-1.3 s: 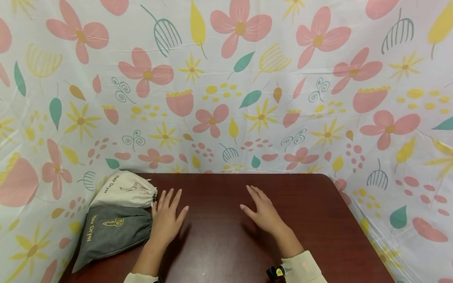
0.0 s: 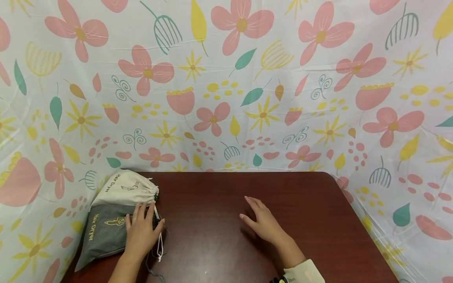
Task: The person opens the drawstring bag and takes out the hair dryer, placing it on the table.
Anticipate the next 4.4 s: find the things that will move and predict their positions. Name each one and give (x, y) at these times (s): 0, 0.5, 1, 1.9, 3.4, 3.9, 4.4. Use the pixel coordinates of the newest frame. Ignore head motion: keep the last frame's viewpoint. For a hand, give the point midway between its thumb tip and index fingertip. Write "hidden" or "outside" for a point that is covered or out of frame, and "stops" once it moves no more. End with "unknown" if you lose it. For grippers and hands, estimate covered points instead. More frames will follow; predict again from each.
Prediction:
dark gray drawstring bag: (115, 230) (115, 230) (116, 232) (117, 232) (137, 235) (142, 235) (142, 235)
left hand: (166, 212) (163, 220) (162, 221) (162, 224) (181, 232) (187, 237) (182, 226)
right hand: (250, 207) (247, 212) (244, 213) (242, 213) (231, 221) (223, 227) (214, 230)

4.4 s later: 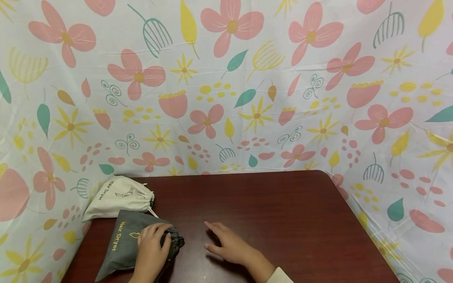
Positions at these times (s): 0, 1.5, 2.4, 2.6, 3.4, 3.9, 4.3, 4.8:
dark gray drawstring bag: (137, 242) (141, 241) (143, 241) (143, 241) (143, 239) (148, 235) (152, 230) (157, 228)
left hand: (179, 231) (131, 227) (128, 229) (129, 229) (127, 223) (132, 218) (136, 214) (143, 210)
right hand: (211, 233) (186, 242) (181, 239) (181, 239) (181, 237) (186, 235) (190, 232) (196, 231)

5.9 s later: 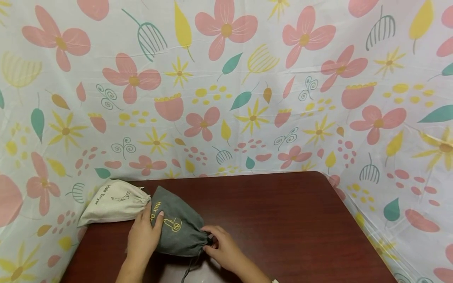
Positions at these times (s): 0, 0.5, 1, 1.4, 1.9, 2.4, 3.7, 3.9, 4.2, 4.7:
dark gray drawstring bag: (173, 228) (183, 228) (189, 229) (194, 231) (200, 236) (205, 239) (209, 235) (210, 233) (212, 228) (216, 221)
left hand: (163, 207) (173, 206) (182, 206) (190, 207) (199, 210) (207, 212) (202, 210) (199, 209) (198, 212) (208, 226)
right hand: (208, 238) (215, 241) (220, 245) (223, 250) (227, 259) (230, 265) (231, 263) (231, 261) (231, 257) (232, 250)

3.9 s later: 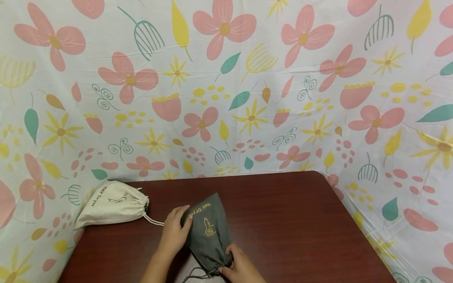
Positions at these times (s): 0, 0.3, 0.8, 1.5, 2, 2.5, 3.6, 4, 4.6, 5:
dark gray drawstring bag: (209, 234) (211, 229) (214, 222) (220, 212) (221, 205) (220, 202) stops
left hand: (198, 210) (196, 213) (206, 227) (220, 237) (222, 231) (222, 226) stops
right hand: (230, 262) (230, 258) (231, 251) (232, 239) (232, 230) (232, 225) stops

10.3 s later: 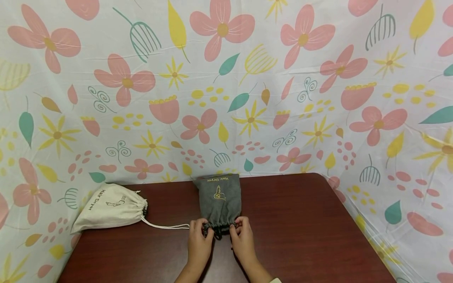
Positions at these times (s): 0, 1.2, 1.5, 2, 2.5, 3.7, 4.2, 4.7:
left hand: (217, 226) (212, 224) (211, 223) (210, 225) stops
right hand: (240, 224) (243, 223) (244, 223) (243, 222) (240, 222) (250, 221) stops

